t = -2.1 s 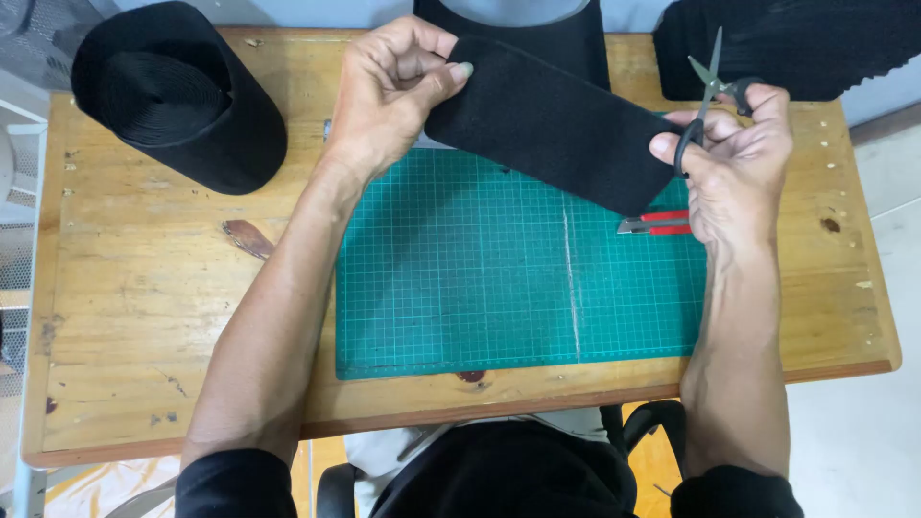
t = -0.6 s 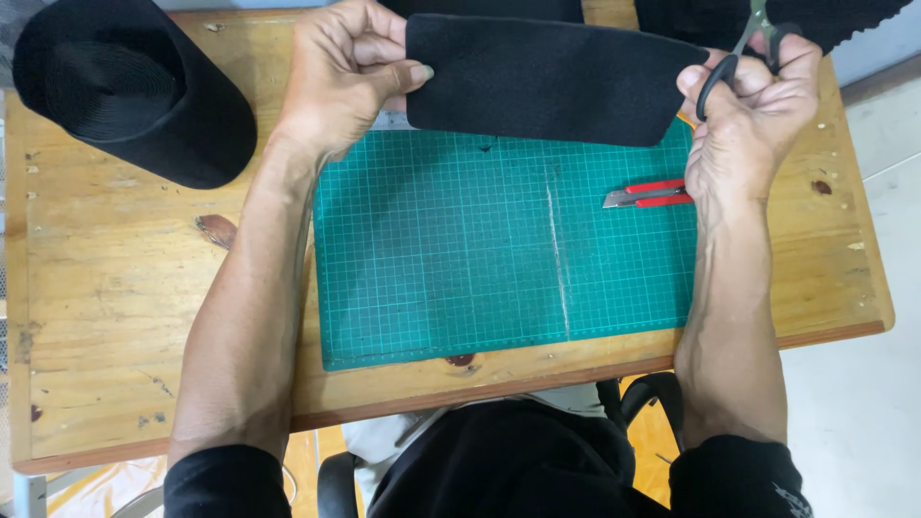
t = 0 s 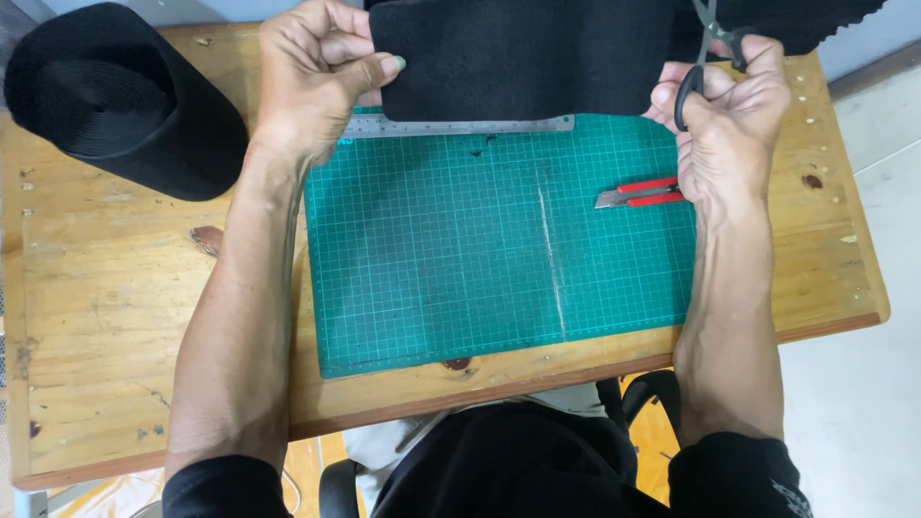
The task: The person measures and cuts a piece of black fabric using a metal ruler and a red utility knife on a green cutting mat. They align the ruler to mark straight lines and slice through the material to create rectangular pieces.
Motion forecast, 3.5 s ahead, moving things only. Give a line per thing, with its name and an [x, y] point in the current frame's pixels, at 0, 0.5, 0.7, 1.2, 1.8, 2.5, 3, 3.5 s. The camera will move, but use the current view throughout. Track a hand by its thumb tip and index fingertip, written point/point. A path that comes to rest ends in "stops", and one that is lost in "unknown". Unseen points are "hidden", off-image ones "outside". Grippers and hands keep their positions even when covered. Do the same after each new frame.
black fabric piece with rounded corners: [521, 58] [525, 66] [521, 63] [535, 60] [607, 44] hidden hidden hidden
black-handled scissors: [711, 39] [702, 45] [715, 44] [743, 32] [828, 14] hidden hidden outside
left hand: [404, 59]/[374, 41] [409, 63]/[377, 42] [405, 61]/[376, 42] [412, 63]/[378, 49] [478, 40]/[455, 38] unknown
right hand: [677, 92]/[722, 50] [672, 106]/[728, 51] [673, 101]/[742, 43] [666, 77]/[753, 43] [759, 41]/[844, 29] unknown

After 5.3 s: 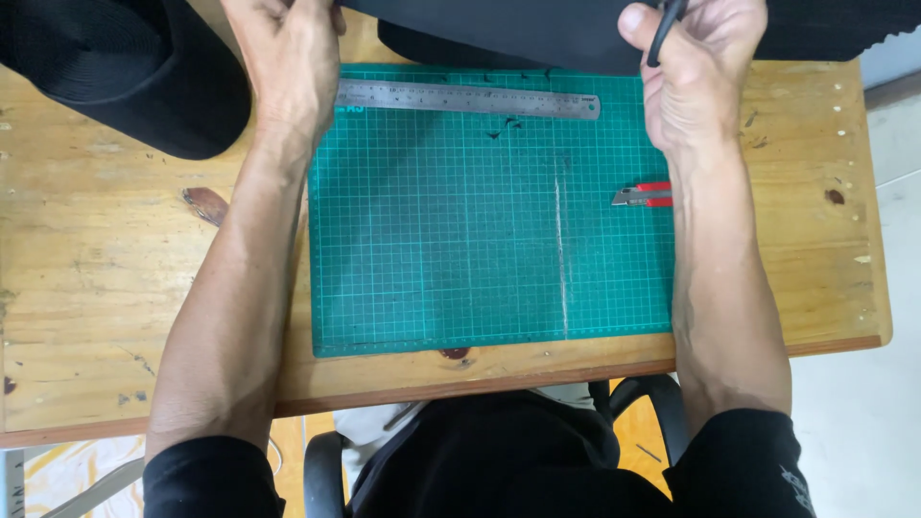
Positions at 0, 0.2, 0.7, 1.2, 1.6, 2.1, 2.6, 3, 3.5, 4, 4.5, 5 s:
black rectangular fabric piece: [504, 26] [491, 71] [435, 248] [438, 232] [434, 230] [435, 226] [430, 230] [423, 234] [426, 235] [427, 235] [418, 211] [411, 196]
black-handled scissors: [668, 26] [707, 42] [644, 74] [670, 53] [629, 69] [600, 102] [580, 100] stops
metal ruler: [449, 98] [449, 98] [449, 98] [449, 98] [449, 98] [449, 98] [431, 91] [428, 89] [431, 119] [423, 40] [445, 85] [454, 92]
left hand: outside/[330, 22] outside/[325, 6] [384, 152]/[383, 150] [377, 156]/[381, 151] [386, 142]/[388, 139] [393, 136]/[400, 134] [395, 152]/[402, 136] [393, 151]/[400, 140] [391, 152]/[395, 151] [388, 136]/[395, 142] [368, 98]/[379, 94] [358, 125]/[379, 81]
right hand: [620, 18]/outside outside [611, 85]/[640, 99] [622, 99]/[685, 77] [598, 118]/[648, 99] [607, 142]/[611, 127] [521, 103]/[520, 85] [518, 107]/[513, 77] [513, 126]/[523, 141] [519, 50]/[532, 64] [540, 132]/[545, 127] [566, 141]/[569, 144]

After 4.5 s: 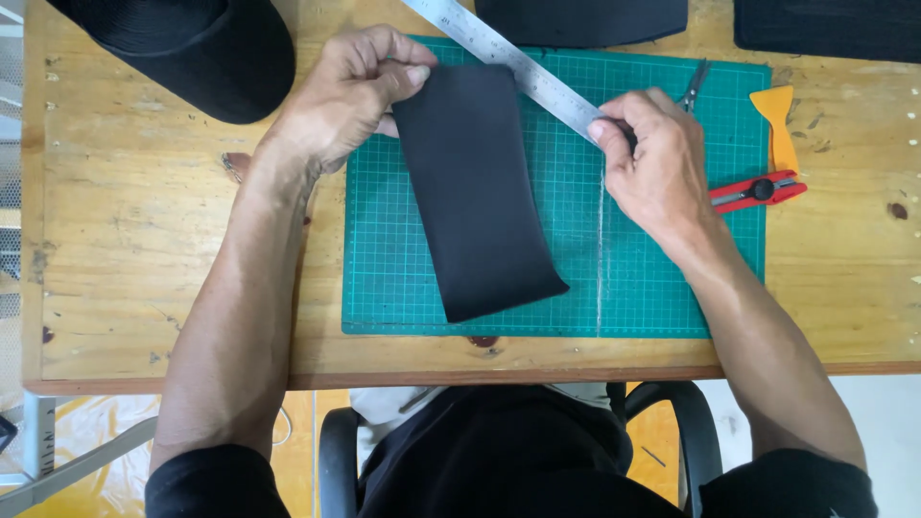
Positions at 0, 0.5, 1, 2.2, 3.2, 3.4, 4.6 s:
black rectangular fabric piece: [475, 194] [475, 179] [498, 156] [504, 122] [504, 147] [513, 94] [510, 121]
metal ruler: [511, 62] [525, 70] [649, 64] [622, 82] [617, 123] [587, 138] [407, 214]
left hand: [424, 72]/[435, 68] [409, 100]/[436, 55] [427, 64]/[412, 17] [514, 143]/[516, 134] [514, 89]/[538, 121] [541, 133]/[560, 159] [421, 214]/[404, 215]
right hand: [596, 121]/[602, 116] [624, 132]/[627, 135] [591, 148]/[637, 132] [590, 146]/[621, 126] [577, 202]/[575, 174] [526, 233]/[521, 216] [567, 194]/[566, 199]

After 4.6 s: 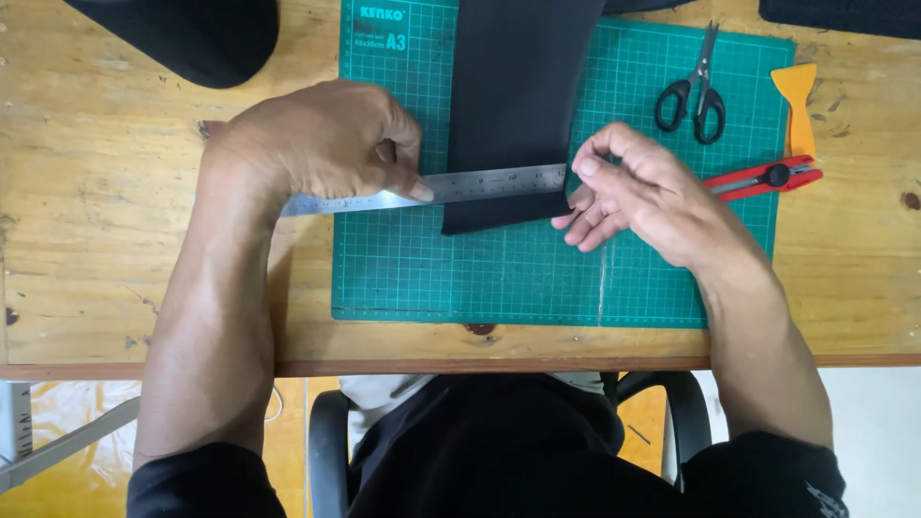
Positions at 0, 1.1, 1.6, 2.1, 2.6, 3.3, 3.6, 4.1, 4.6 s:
black rectangular fabric piece: [518, 94] [511, 110] [510, 108] [513, 108] [523, 125] [660, 69] [636, 111] [587, 104] [577, 92]
metal ruler: [403, 193] [390, 225] [389, 223] [389, 223] [389, 223] [396, 210] stops
left hand: [419, 195]/[401, 194] [453, 77]/[416, 52] [439, 40]/[435, 20] [453, 44]/[440, 9] [466, 81]/[448, 53] [503, 187]/[506, 131] [535, 128]/[520, 59] [511, 85]/[513, 33] [493, 61]/outside
right hand: [577, 177]/[575, 182] [562, 216]/[566, 192] [572, 211]/[579, 189] [572, 210]/[579, 185] [578, 211]/[588, 172] [734, 67]/[740, 64] [710, 87]/[707, 110] [660, 108]/[652, 141] [662, 108]/[648, 102]

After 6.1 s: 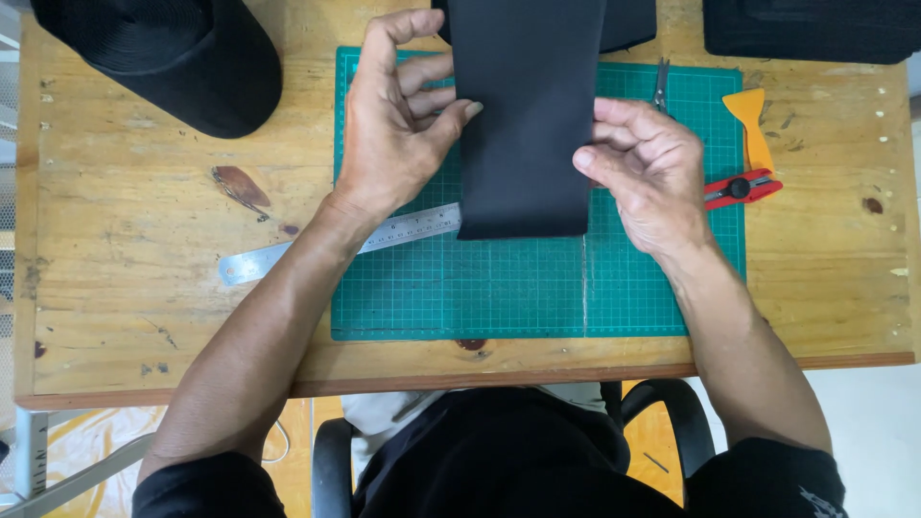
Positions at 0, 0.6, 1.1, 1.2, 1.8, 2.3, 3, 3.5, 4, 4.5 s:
black rectangular fabric piece: [527, 104] [605, 81] [549, 56] [570, 46] [566, 44] [507, 118] [467, 161] [485, 148] [484, 133] [485, 127]
left hand: [478, 103]/[440, 28] [462, 83]/[501, 81] [455, 81]/[443, 67] [438, 65]/[430, 48] [403, 26]/[415, 16] [395, 23]/outside [401, 30]/[403, 20] [430, 51]/[430, 28] [415, 35]/[383, 82] [399, 24]/[379, 77]
right hand: [575, 157]/[589, 107] [612, 162]/[651, 89] [652, 97]/[620, 127] [670, 88]/[641, 105] [647, 102]/[639, 128] [626, 144]/[583, 88] [542, 186]/[531, 150] [539, 189]/[539, 141] [549, 174]/[547, 130] [557, 162]/[550, 129]

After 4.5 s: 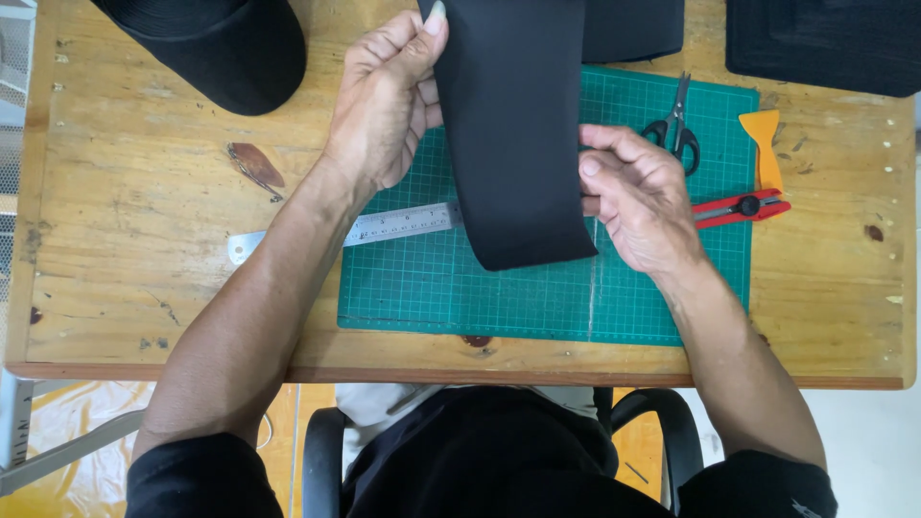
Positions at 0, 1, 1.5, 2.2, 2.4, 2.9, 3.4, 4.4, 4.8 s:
black rectangular fabric piece: [515, 127] [579, 134] [585, 135] [667, 149] [633, 155] [597, 161] [558, 164] [546, 136] [546, 136]
metal ruler: [391, 224] [391, 224] [391, 224] [489, 199] [491, 198] [403, 219] [475, 222] [429, 228] [435, 230]
left hand: [444, 15]/[417, 67] [494, 104]/[457, 49] [494, 100]/[465, 90] [480, 226]/[490, 156] [478, 222]/[485, 160] [484, 208]/[496, 163] [505, 233]/[512, 183] [502, 222]/[522, 226] [497, 231]/[520, 229]
right hand: [581, 167]/[576, 134] [583, 193]/[626, 109] [531, 224]/[552, 170] [711, 141]/[767, 119] [694, 101]/[709, 109] [656, 123]/[658, 118] [602, 168]/[666, 110] [575, 247]/[584, 230] [586, 244]/[581, 215]

